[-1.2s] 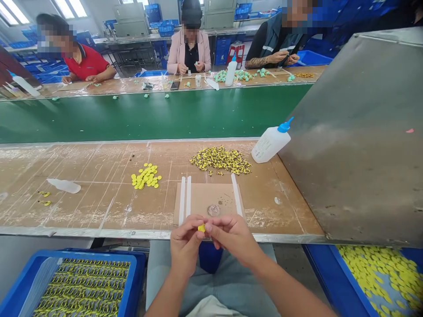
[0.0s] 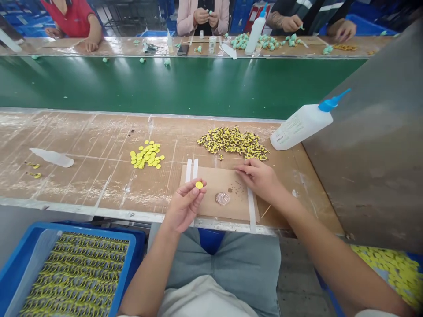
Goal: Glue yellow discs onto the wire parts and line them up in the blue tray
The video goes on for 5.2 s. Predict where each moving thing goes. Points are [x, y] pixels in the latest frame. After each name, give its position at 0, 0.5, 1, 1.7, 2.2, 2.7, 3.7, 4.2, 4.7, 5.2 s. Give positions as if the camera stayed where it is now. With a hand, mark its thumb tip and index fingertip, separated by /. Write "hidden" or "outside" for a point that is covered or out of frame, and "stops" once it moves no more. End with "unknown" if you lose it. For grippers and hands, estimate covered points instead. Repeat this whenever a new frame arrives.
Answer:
yellow disc: [199, 185] [201, 193] [203, 192] [203, 193] [202, 193] [202, 193] [206, 201] [213, 211] stops
yellow and black wire part: hidden [232, 164] [232, 189] [226, 193] [225, 194] [227, 193] [234, 201] [220, 211] [218, 212] [216, 210]
left hand: [200, 188]/[196, 180] [203, 195]/[201, 187] [205, 195]/[203, 186] [204, 195]/[202, 186] [204, 196]/[202, 187] [203, 196]/[202, 187] [208, 206]/[206, 195] [215, 213]/[215, 201] stops
right hand: [239, 170]/[234, 169] [236, 165]/[235, 164] [238, 189]/[239, 184] [231, 196]/[228, 191] [232, 197]/[229, 192] [233, 196]/[228, 191] [239, 200]/[243, 195] [227, 212]/[228, 207] [224, 212]/[225, 208] [223, 212]/[223, 208]

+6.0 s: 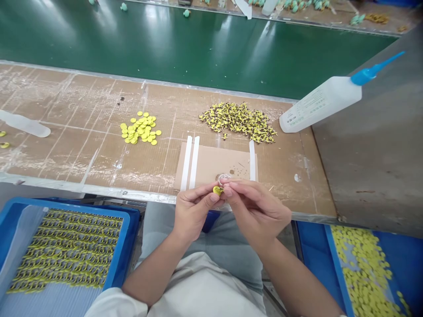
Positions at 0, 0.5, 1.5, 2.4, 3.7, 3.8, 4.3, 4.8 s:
yellow disc: [217, 190] [218, 190] [216, 189] [220, 194] [224, 194] stops
yellow and black wire part: [221, 189] [222, 190] [220, 189] [224, 194] [229, 194] stops
left hand: [219, 193]/[217, 183] [220, 193]/[217, 183] [217, 196]/[217, 183] [221, 202]/[225, 196] [223, 204]/[235, 195] [223, 204]/[235, 196] [224, 206]/[237, 199] [224, 201]/[226, 193]
right hand: [226, 191]/[230, 187] [229, 190]/[230, 188] [225, 193]/[228, 189] [229, 197]/[233, 196] [231, 197]/[237, 197] [231, 197]/[237, 197] [234, 199]/[238, 198] [235, 196]/[238, 192]

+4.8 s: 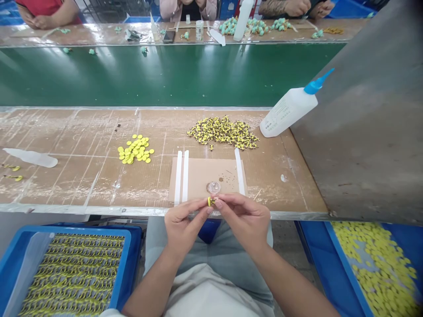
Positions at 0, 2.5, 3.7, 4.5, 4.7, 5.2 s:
yellow disc: [210, 202] hidden [104, 175] stops
yellow and black wire part: [213, 202] hidden [101, 173] stops
yellow disc: hidden hidden [133, 155] [191, 213] [198, 214] [190, 213]
right hand: [218, 202]/[218, 198] [97, 178]/[108, 176] [122, 156]/[145, 153] [193, 214]/[197, 219] [201, 216]/[203, 223] [206, 207]/[203, 213]

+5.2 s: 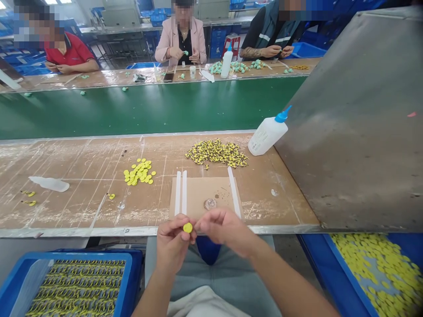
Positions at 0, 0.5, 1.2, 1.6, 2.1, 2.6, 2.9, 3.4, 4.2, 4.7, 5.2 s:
yellow disc: [188, 227] [168, 219] [173, 215] [166, 204] [172, 202] [177, 202] [181, 203] [187, 203] [191, 199] stops
yellow and black wire part: [206, 166] [208, 164] hidden hidden [238, 185] [235, 183] [235, 183] [230, 182] [213, 199] stops
left hand: [186, 234]/[183, 222] [166, 224]/[164, 213] [172, 218]/[169, 210] [168, 207]/[163, 199] [173, 205]/[169, 198] [177, 206]/[174, 199] [181, 207]/[178, 199] [188, 206]/[185, 198] [192, 202]/[189, 195] stops
right hand: [201, 221]/[200, 228] [206, 166]/[210, 166] [230, 172]/[227, 174] [241, 184]/[239, 186] [241, 187]/[238, 186] [239, 184]/[237, 184] [239, 183]/[237, 182] [233, 183]/[231, 178] [216, 199]/[215, 195] [214, 201]/[214, 198] [214, 201]/[213, 199]

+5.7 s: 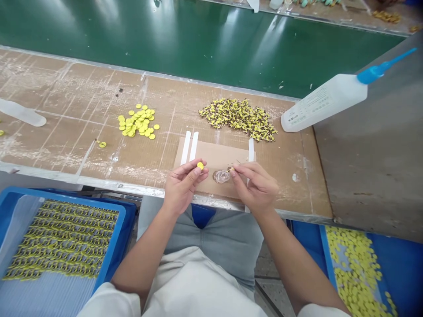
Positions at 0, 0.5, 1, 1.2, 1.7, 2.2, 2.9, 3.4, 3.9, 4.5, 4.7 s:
yellow disc: [200, 166] [201, 166] [202, 166] [202, 167] [204, 174] [219, 186] stops
yellow and black wire part: [229, 170] [228, 170] [228, 169] [228, 170] [243, 171] [234, 187] [226, 187] [227, 187] [226, 186] stops
left hand: [202, 169]/[200, 160] [202, 170]/[201, 160] [203, 170]/[201, 160] [203, 170]/[201, 160] [207, 179]/[204, 168] [220, 189]/[219, 179] [221, 190]/[219, 181] stops
right hand: [234, 173]/[233, 167] [231, 173]/[230, 169] [232, 172]/[229, 169] [231, 172]/[230, 169] [248, 168]/[251, 163] [238, 190]/[249, 184] [231, 190]/[237, 184] [231, 190]/[238, 185] [230, 189]/[236, 184] stops

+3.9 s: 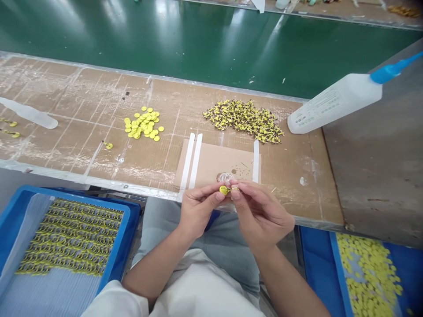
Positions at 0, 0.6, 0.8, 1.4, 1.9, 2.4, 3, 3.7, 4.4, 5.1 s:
yellow and black wire part: [229, 189] [228, 191] [228, 191] [228, 191] [225, 191] [226, 192] [229, 193] [232, 195] [231, 197] [231, 199]
left hand: [225, 193]/[222, 184] [225, 194]/[221, 184] [225, 195]/[221, 185] [226, 195]/[222, 184] [222, 196]/[221, 184] [223, 197]/[220, 191] [224, 201]/[227, 191] [228, 203]/[233, 195] [224, 205]/[233, 198] [224, 205]/[233, 199]
right hand: [234, 193]/[240, 188] [231, 194]/[238, 189] [232, 194]/[238, 189] [233, 194]/[237, 189] [230, 194]/[233, 190] [232, 198]/[235, 194] [235, 197]/[238, 194] [238, 198]/[240, 195] [236, 202]/[240, 202] [235, 203]/[239, 203]

